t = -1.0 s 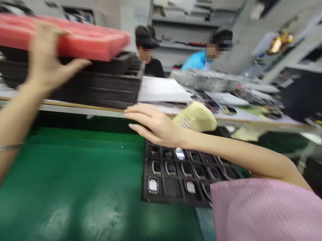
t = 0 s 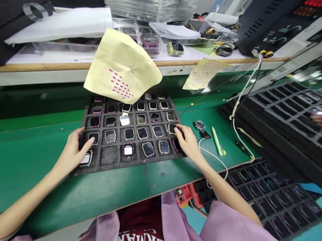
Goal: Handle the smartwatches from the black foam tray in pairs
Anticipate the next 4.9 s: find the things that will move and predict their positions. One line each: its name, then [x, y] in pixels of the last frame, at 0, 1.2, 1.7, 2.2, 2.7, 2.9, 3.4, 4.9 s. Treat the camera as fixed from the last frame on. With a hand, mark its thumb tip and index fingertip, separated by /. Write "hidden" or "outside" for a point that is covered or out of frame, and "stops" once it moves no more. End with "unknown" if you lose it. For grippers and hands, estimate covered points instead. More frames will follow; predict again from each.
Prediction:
silver smartwatch: [148, 149] [157, 160] [146, 136] [145, 140] [144, 140] [143, 140] [145, 141] [144, 138]
silver smartwatch: [164, 147] [189, 153] [166, 127] [163, 137] [160, 137] [160, 138] stops
left hand: [94, 139]/[88, 127] [154, 159]/[147, 154] [149, 126]/[150, 125] [153, 142]/[150, 139] [147, 143]/[149, 137] [146, 144]/[148, 138] [146, 144]/[149, 139] [146, 141]/[148, 135]
right hand: [176, 128]/[174, 124] [187, 151]/[178, 143] [168, 126]/[162, 113] [166, 139]/[155, 127] [163, 137]/[154, 127] [163, 139]/[154, 128] [165, 140]/[155, 128] [163, 142]/[153, 129]

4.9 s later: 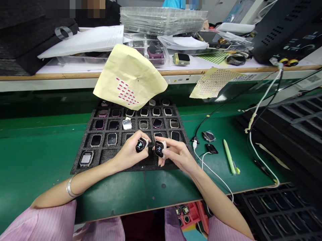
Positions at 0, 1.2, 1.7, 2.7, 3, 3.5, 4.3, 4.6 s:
silver smartwatch: [141, 145] [143, 145] [140, 148] [139, 149] [139, 152] [141, 148] [143, 144] [142, 144]
silver smartwatch: [160, 149] [160, 146] [158, 148] [164, 154] [165, 156] [163, 152] [159, 146] [160, 147]
left hand: [146, 148]/[148, 143] [145, 149]/[150, 138] [146, 152]/[147, 146] [145, 152]/[144, 145] [146, 154]/[145, 148] [147, 151]/[148, 145] [149, 150]/[149, 135] [142, 148]/[146, 137]
right hand: [162, 151]/[154, 137] [161, 145]/[156, 133] [160, 152]/[153, 138] [166, 161]/[154, 142] [167, 163]/[155, 144] [163, 155]/[155, 141] [162, 148]/[155, 136] [161, 147]/[156, 133]

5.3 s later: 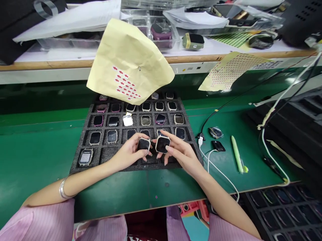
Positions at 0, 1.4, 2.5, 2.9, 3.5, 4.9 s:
silver smartwatch: [163, 145] [162, 153] [162, 151] [165, 151] [160, 152] [162, 150]
right hand: [166, 146]/[160, 130] [164, 156]/[156, 141] [163, 153]/[157, 140] [167, 154]/[159, 139] [162, 153]/[154, 139] [163, 153]/[157, 140]

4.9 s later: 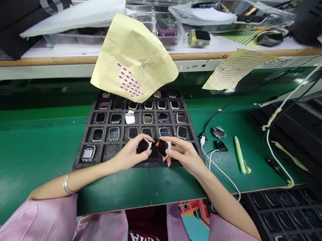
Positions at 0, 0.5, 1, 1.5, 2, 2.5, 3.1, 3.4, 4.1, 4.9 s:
left hand: [151, 150]/[153, 142] [150, 152]/[153, 141] [149, 150]/[153, 139] [149, 151]/[153, 142] [150, 149]/[153, 137] [149, 151]/[152, 141] [148, 150]/[152, 140] [151, 150]/[151, 135] [148, 147]/[152, 137] [150, 150]/[151, 142]

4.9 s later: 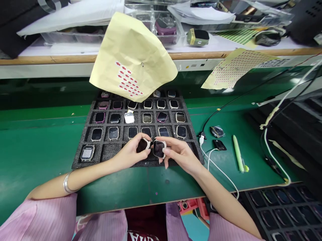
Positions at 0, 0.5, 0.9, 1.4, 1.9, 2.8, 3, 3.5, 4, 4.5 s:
silver smartwatch: [159, 149] [159, 150] [161, 150] [163, 153] [161, 152] [164, 155] [160, 152] [162, 146] [163, 146] [160, 148]
left hand: [150, 150]/[151, 141] [149, 152]/[151, 143] [149, 150]/[151, 141] [150, 153]/[152, 143] [150, 151]/[152, 141] [151, 154]/[153, 143] [151, 150]/[152, 139] [147, 145]/[151, 132] [148, 148]/[152, 135] [152, 149]/[152, 138]
right hand: [163, 150]/[156, 138] [162, 153]/[156, 140] [164, 153]/[157, 139] [167, 156]/[158, 141] [165, 155]/[157, 142] [168, 158]/[160, 145] [165, 154]/[156, 141] [164, 145]/[158, 134] [164, 146]/[159, 133] [164, 148]/[158, 137]

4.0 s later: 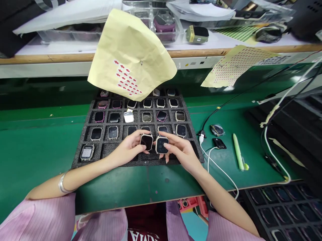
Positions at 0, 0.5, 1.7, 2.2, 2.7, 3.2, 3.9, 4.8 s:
silver smartwatch: [162, 145] [159, 147] [160, 149] [162, 149] [160, 151] [158, 150] [160, 154] [162, 145]
left hand: [148, 147]/[151, 134] [152, 148]/[151, 137] [150, 148]/[149, 142] [151, 150]/[150, 144] [150, 149]/[150, 142] [150, 151]/[151, 144] [150, 153]/[151, 143] [146, 146]/[152, 135]
right hand: [164, 144]/[158, 132] [164, 147]/[158, 136] [162, 151]/[157, 136] [164, 152]/[158, 137] [162, 154]/[156, 139] [159, 155]/[155, 139] [162, 158]/[156, 142] [164, 145]/[158, 131]

